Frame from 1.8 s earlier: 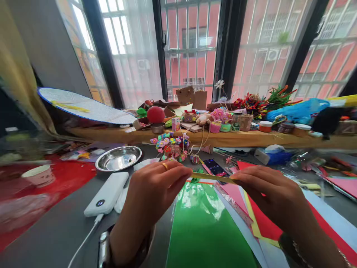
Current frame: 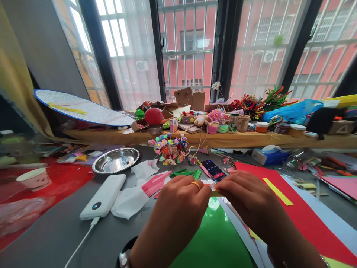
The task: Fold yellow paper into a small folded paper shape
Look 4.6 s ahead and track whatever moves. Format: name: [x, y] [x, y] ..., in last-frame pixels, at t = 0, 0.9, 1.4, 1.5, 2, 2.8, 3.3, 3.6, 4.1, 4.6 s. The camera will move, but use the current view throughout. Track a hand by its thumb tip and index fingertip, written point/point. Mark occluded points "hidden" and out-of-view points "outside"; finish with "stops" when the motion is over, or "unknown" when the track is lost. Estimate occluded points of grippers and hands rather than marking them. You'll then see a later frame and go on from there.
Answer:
yellow paper sheet: [215, 194] [218, 187] [220, 201] [217, 191] [220, 193] [215, 183] [218, 179] [219, 178] [214, 181] [220, 191]
left hand: [210, 193]/[207, 202] [187, 185]/[191, 181] [204, 197]/[203, 206] [199, 193]/[198, 197] [205, 195]/[203, 201] [189, 181]/[193, 169] [193, 180]/[193, 184] [199, 184]/[196, 189] [182, 178]/[184, 177] [209, 188]/[210, 193]
right hand: [222, 193]/[216, 193] [245, 180]/[236, 181] [238, 192]/[224, 196] [245, 186]/[234, 186] [236, 195]/[229, 187] [246, 183]/[239, 181] [255, 177]/[246, 173] [249, 180]/[242, 171] [249, 180]/[241, 179] [231, 188]/[222, 188]

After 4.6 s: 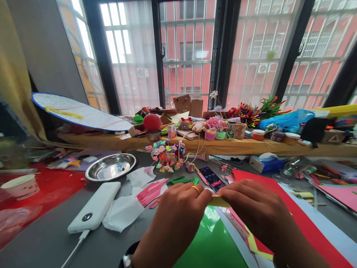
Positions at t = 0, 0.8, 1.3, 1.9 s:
yellow paper sheet: [218, 202] [219, 198] [220, 186] [216, 188]
left hand: [208, 198]/[208, 203] [199, 184]/[211, 176] [203, 178]/[214, 182] [208, 186]/[213, 184]
right hand: [229, 198]/[220, 198] [232, 189]/[228, 191] [243, 172]/[238, 167] [225, 194]/[232, 156]

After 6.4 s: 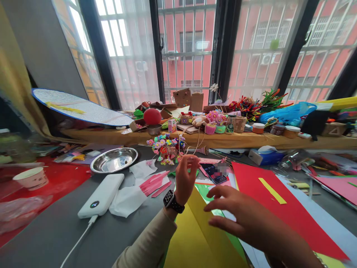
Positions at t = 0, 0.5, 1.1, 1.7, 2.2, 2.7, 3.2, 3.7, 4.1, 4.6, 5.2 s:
yellow paper sheet: [200, 234] [207, 229] [217, 229] [215, 236] [218, 239] [220, 238] [217, 252] [215, 257] stops
small pink ruler: [204, 161] [193, 180] [201, 232] [211, 211] [205, 229] [200, 221] [201, 225] [203, 223] [207, 223] stops
left hand: [197, 161]/[196, 160] [191, 191]/[194, 191] [203, 237]/[201, 209] [195, 211]/[197, 213] [201, 222]/[197, 213] [211, 236]/[207, 210] [205, 228]/[203, 200] [210, 237]/[207, 201] [213, 239]/[209, 202] stops
right hand: [219, 226]/[212, 219] [215, 212]/[224, 219] [222, 214]/[226, 222] [225, 212]/[226, 218] [224, 215]/[225, 219] [217, 196]/[218, 188] [225, 211]/[221, 208] stops

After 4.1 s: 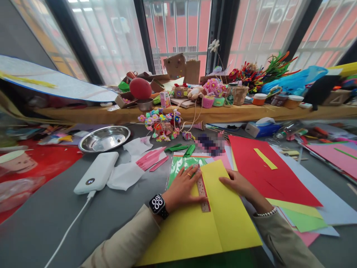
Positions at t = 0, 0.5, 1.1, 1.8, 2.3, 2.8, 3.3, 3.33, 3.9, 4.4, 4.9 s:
yellow paper sheet: [211, 217] [210, 218] [209, 219] [209, 218] [209, 218] [208, 218] [206, 221] [206, 221] [203, 222] [199, 224] [203, 224]
right hand: [220, 179]/[215, 176] [219, 178]/[215, 175] [219, 178]/[215, 175] [219, 177]/[215, 176] [219, 178]/[216, 177] [212, 165]/[214, 167] [204, 163]/[203, 166] [203, 164]/[202, 167] [203, 173]/[203, 171] [208, 186]/[207, 187] [224, 193]/[228, 199]

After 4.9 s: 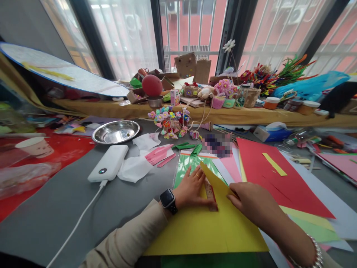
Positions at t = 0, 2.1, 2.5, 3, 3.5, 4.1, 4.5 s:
yellow paper sheet: [211, 222] [215, 218] [215, 218] [204, 192] [207, 191] [207, 190] [213, 190]
small pink ruler: [210, 192] hidden hidden [194, 181] [198, 186] [198, 193] [207, 198]
right hand: [233, 193]/[237, 200] [252, 218]/[240, 206] [235, 191]/[239, 199] [223, 170]/[222, 173] [224, 172]/[222, 174] [226, 176]/[225, 179] [227, 177]/[226, 181]

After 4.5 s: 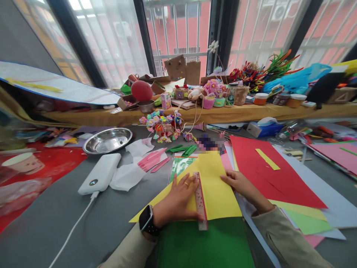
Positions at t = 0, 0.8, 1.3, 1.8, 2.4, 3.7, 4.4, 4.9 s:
yellow paper sheet: [206, 192] [208, 191] [208, 192] [208, 191] [207, 192] [205, 187] [190, 182] [171, 193]
right hand: [219, 177]/[219, 181] [220, 175]/[221, 178] [220, 175]/[223, 179] [220, 174]/[222, 178] [220, 181]/[228, 187] [212, 183]/[215, 190] [216, 201]/[212, 212] [216, 220]/[212, 232]

